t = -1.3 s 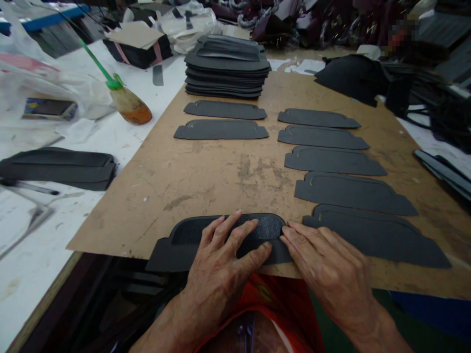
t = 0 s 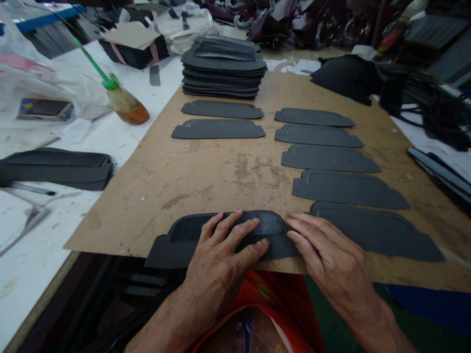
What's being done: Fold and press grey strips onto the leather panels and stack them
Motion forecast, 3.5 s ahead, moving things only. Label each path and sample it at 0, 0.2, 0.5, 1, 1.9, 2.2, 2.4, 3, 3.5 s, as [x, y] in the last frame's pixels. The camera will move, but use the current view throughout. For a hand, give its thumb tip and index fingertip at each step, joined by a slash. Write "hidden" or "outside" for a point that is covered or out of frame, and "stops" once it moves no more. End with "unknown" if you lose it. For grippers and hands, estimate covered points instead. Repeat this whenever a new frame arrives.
dark leather panel with attached strip: [230, 239] [231, 243] [228, 246] [211, 282] [218, 284] [220, 279] [227, 294] outside [229, 323]
left hand: [252, 252]/[268, 246] [253, 257]/[268, 244] [212, 267]/[224, 247] [137, 286]/[144, 282] [160, 270]/[156, 260] [160, 262]/[164, 250] [162, 266]/[167, 254] [201, 292]/[208, 287] [178, 263]/[188, 269]
right hand: [293, 237]/[286, 223] [272, 257]/[271, 225] [265, 258]/[263, 230] [265, 278]/[261, 247] [275, 245]/[267, 231] [281, 245]/[261, 229] [294, 239]/[265, 231] [263, 283]/[275, 292] [296, 268]/[284, 259]

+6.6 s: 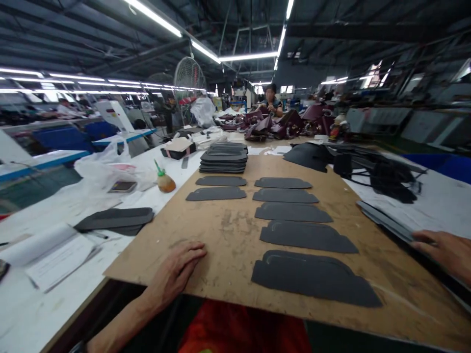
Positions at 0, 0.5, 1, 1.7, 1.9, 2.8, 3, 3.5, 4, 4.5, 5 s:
dark grey leather panel: [216, 194] [216, 194] [216, 194] [216, 194] [216, 194] [216, 194] [216, 194] [216, 194] [220, 196] [216, 195] [210, 227]
glossy grey strip: hidden hidden [368, 195] [243, 226] [228, 245] [238, 270] [231, 266] [220, 253] stops
grey rounded strip: hidden hidden hidden [176, 260] [137, 273] [117, 314] [138, 299] [176, 286] [164, 290] [173, 263] [173, 283]

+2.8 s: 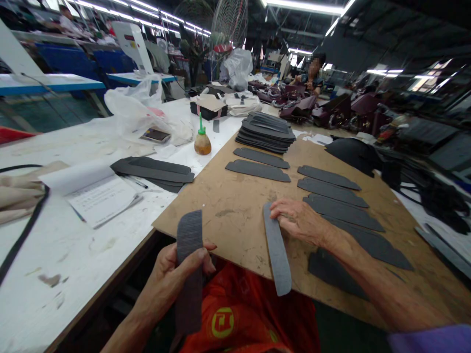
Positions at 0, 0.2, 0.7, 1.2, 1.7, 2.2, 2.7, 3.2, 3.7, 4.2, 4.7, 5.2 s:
dark grey leather panel: [258, 171] [258, 171] [258, 171] [258, 171] [271, 170] [264, 203] [248, 213] stops
glossy grey strip: [277, 249] [268, 244] [256, 228] [256, 228] [256, 228] [256, 228] [256, 228] [257, 260] [273, 246] [288, 294] [255, 261] [302, 203]
grey rounded strip: [189, 272] [206, 261] [224, 252] [216, 253] [230, 230] [227, 249] [221, 261] [217, 272] [218, 244] [238, 267] [220, 239] [219, 226]
left hand: [206, 250]/[212, 249] [221, 262]/[233, 258] [233, 253]/[255, 232] [218, 251]/[245, 232] [216, 236]/[242, 219] [243, 255]/[248, 238] [225, 262]/[243, 251] [226, 266]/[243, 257] [233, 247]/[236, 252] [264, 288]/[264, 287] [247, 225]/[242, 229] [222, 224]/[235, 216]
right hand: [279, 216]/[272, 222] [261, 209]/[252, 211] [269, 179]/[263, 177] [285, 184]/[284, 178] [297, 177]/[302, 174] [299, 213]/[303, 208] [288, 225]/[289, 221] [295, 280]/[284, 261] [316, 248]/[321, 259] [324, 247]/[321, 252] [257, 280]/[253, 264] [320, 219]/[322, 215]

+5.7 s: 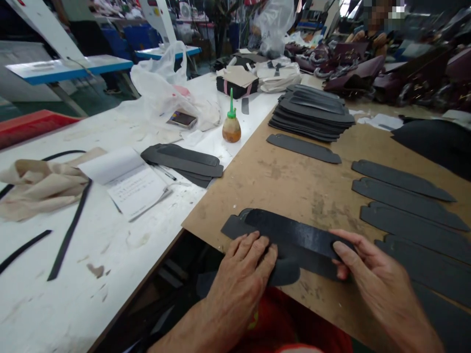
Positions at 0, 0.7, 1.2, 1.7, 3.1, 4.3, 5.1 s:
glossy grey strip: [296, 233] [293, 250] [295, 251] [295, 252] [276, 240] [272, 238] [276, 229]
grey rounded strip: [250, 277] [260, 278] [259, 283] [259, 284] [260, 279] [263, 277] [258, 273]
left hand: [257, 267]/[278, 250] [257, 263]/[274, 251] [262, 269]/[275, 250] [257, 267]/[273, 247] [253, 265]/[275, 242] [256, 268]/[276, 241] [245, 262]/[273, 242]
right hand: [334, 241]/[327, 232] [329, 255]/[325, 248] [324, 252]/[323, 248] [324, 256]/[322, 250] [334, 251]/[334, 240] [331, 250]/[331, 238] [364, 246]/[360, 233]

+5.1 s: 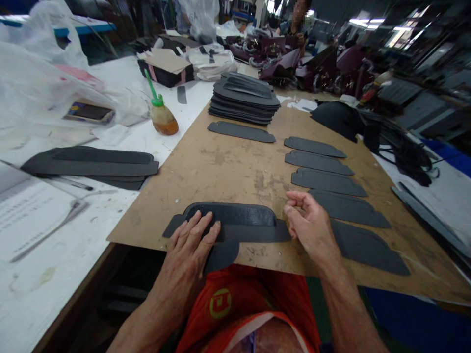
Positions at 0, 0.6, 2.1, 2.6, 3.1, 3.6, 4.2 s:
grey rounded strip: [208, 260] [207, 259] [213, 266] [210, 267] [195, 257] [156, 244] [161, 272]
left hand: [195, 255]/[220, 226] [195, 256]/[220, 226] [202, 259]/[225, 231] [199, 259]/[221, 230] [196, 250]/[216, 219] [140, 249]/[162, 216] [151, 269]/[180, 229]
right hand: [289, 204]/[288, 196] [285, 228]/[277, 218] [280, 242]/[275, 226] [248, 251]/[246, 221] stops

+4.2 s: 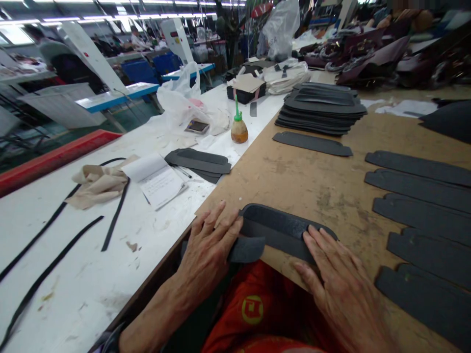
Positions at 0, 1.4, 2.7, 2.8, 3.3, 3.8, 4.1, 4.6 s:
dark grey leather panel: [280, 232] [284, 241] [285, 239] [285, 240] [283, 239] [283, 243] [280, 261] [292, 280]
glossy grey strip: [285, 223] [287, 231] [287, 230] [287, 229] [286, 229] [286, 232] [284, 249] [293, 268]
grey rounded strip: [224, 250] [246, 254] [257, 253] [257, 253] [258, 252] [221, 252] [197, 255] [221, 261]
left hand: [218, 244]/[241, 221] [250, 249]/[277, 233] [273, 254]/[299, 245] [270, 253]/[298, 245] [266, 249]/[298, 245] [221, 249]/[251, 233] [214, 253]/[218, 240] [251, 265]/[243, 262]
right hand: [299, 265]/[305, 236] [306, 264]/[304, 237] [341, 256]/[331, 249] [340, 255]/[331, 248] [314, 261]/[310, 234] [324, 276]/[327, 245] [332, 301]/[333, 263] [344, 309]/[340, 273]

